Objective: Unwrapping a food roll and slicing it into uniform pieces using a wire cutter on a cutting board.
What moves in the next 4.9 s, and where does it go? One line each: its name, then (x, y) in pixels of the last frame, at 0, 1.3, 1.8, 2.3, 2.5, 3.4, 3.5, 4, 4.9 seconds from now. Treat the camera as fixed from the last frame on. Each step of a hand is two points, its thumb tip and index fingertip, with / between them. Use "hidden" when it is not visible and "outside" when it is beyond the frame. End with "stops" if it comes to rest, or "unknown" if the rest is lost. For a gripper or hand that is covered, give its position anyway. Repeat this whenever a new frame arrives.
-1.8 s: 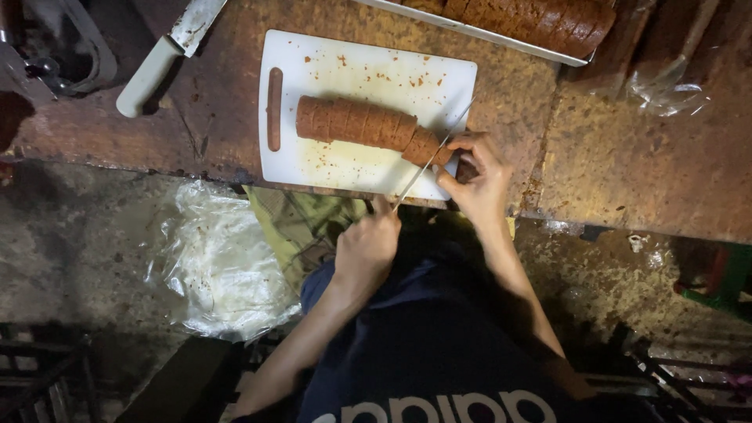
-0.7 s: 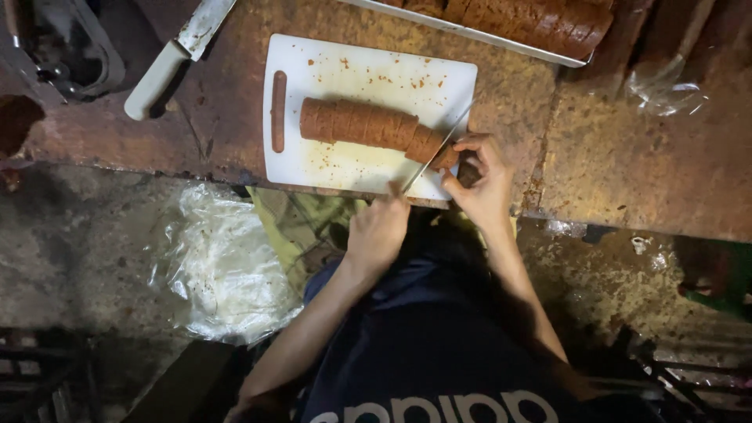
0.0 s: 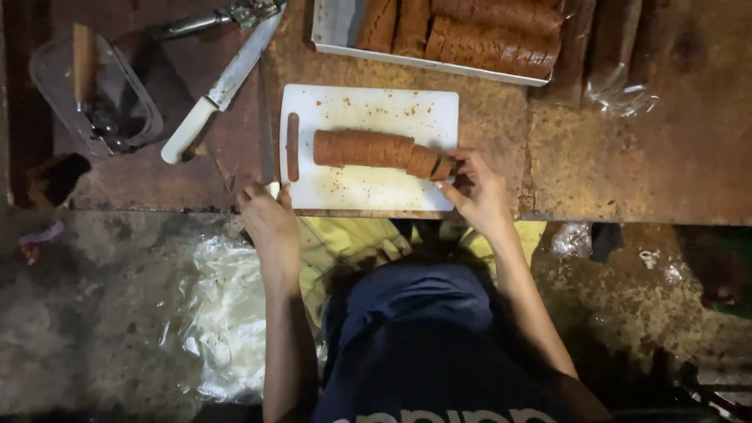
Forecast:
sliced brown food roll: (378, 150) outside outside outside outside outside stops
brown food roll: hidden outside outside outside outside outside outside (382, 94) (380, 144)
clear plastic wrapper: hidden outside outside outside outside outside outside (394, 143) (200, 223)
left hand: (287, 189)/(262, 188) (352, 58)/(327, 9) (361, 40)/(337, 11) (378, 47)/(341, 7) (370, 33)/(341, 4) (355, 99)/(349, 93) (358, 100)/(356, 95) (382, 103)/(394, 105) (168, 291)/(162, 287)
right hand: (435, 184)/(446, 152) outside outside outside outside unknown

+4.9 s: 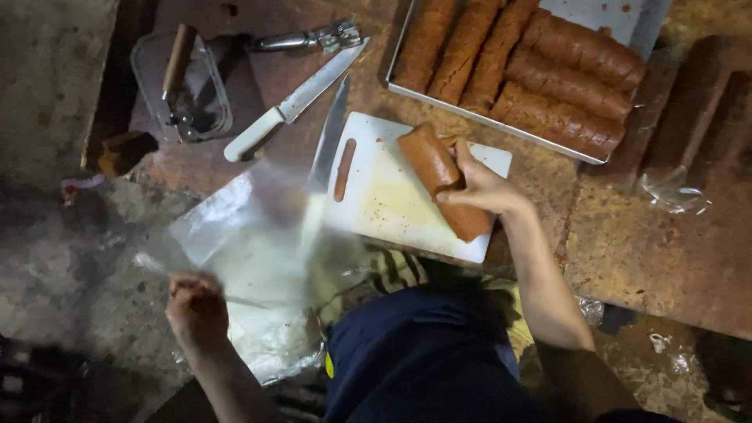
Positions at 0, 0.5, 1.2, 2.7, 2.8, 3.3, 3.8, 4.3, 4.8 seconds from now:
white-handled slicing knife: (323, 165) (323, 165) (321, 160) (384, 172) (383, 175) (374, 199) (366, 224) (376, 203) (388, 168)
brown food roll: (444, 182) (432, 192) (427, 190) (435, 183) (436, 183) (439, 180) stops
clear plastic wrapper: (247, 229) (252, 293) stops
left hand: (204, 289)/(199, 284) (265, 354)/(263, 366) (324, 206)/(307, 186) (378, 210)/(367, 215) (376, 215)/(365, 219) (364, 245)/(353, 246) (359, 282)/(346, 244) (351, 276)/(368, 232) (372, 249)/(379, 196)
right hand: (438, 199)/(439, 144) (416, 212)/(418, 165) (401, 205)/(396, 164) (388, 196)/(406, 177) (389, 195)/(405, 177) (392, 194)/(404, 173) (400, 192)/(403, 170) (398, 195)/(405, 171) (396, 196)/(407, 178)

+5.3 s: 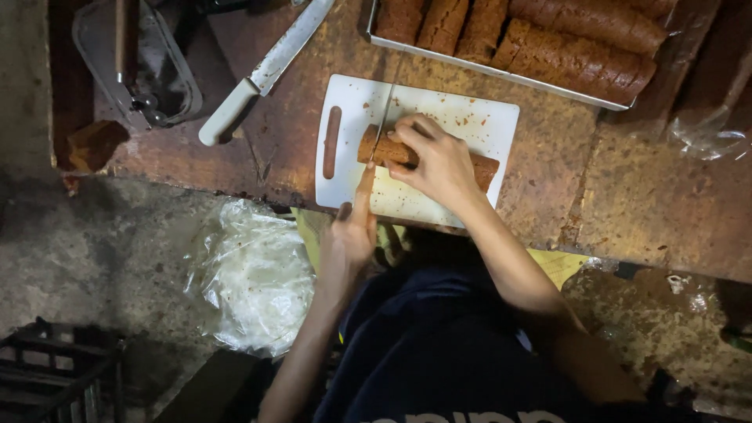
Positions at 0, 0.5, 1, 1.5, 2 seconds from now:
white-handled slicing knife: (376, 143) (363, 194) (365, 187) (380, 144) (367, 184)
left hand: (371, 216)/(373, 171) (351, 266)/(358, 224) (349, 262)/(362, 212) (367, 224)/(377, 173) (362, 264)/(364, 224)
right hand: (384, 168)/(397, 146) (388, 164)/(396, 144) (390, 170)/(397, 148) (406, 179)/(408, 141) (408, 179)/(412, 140)

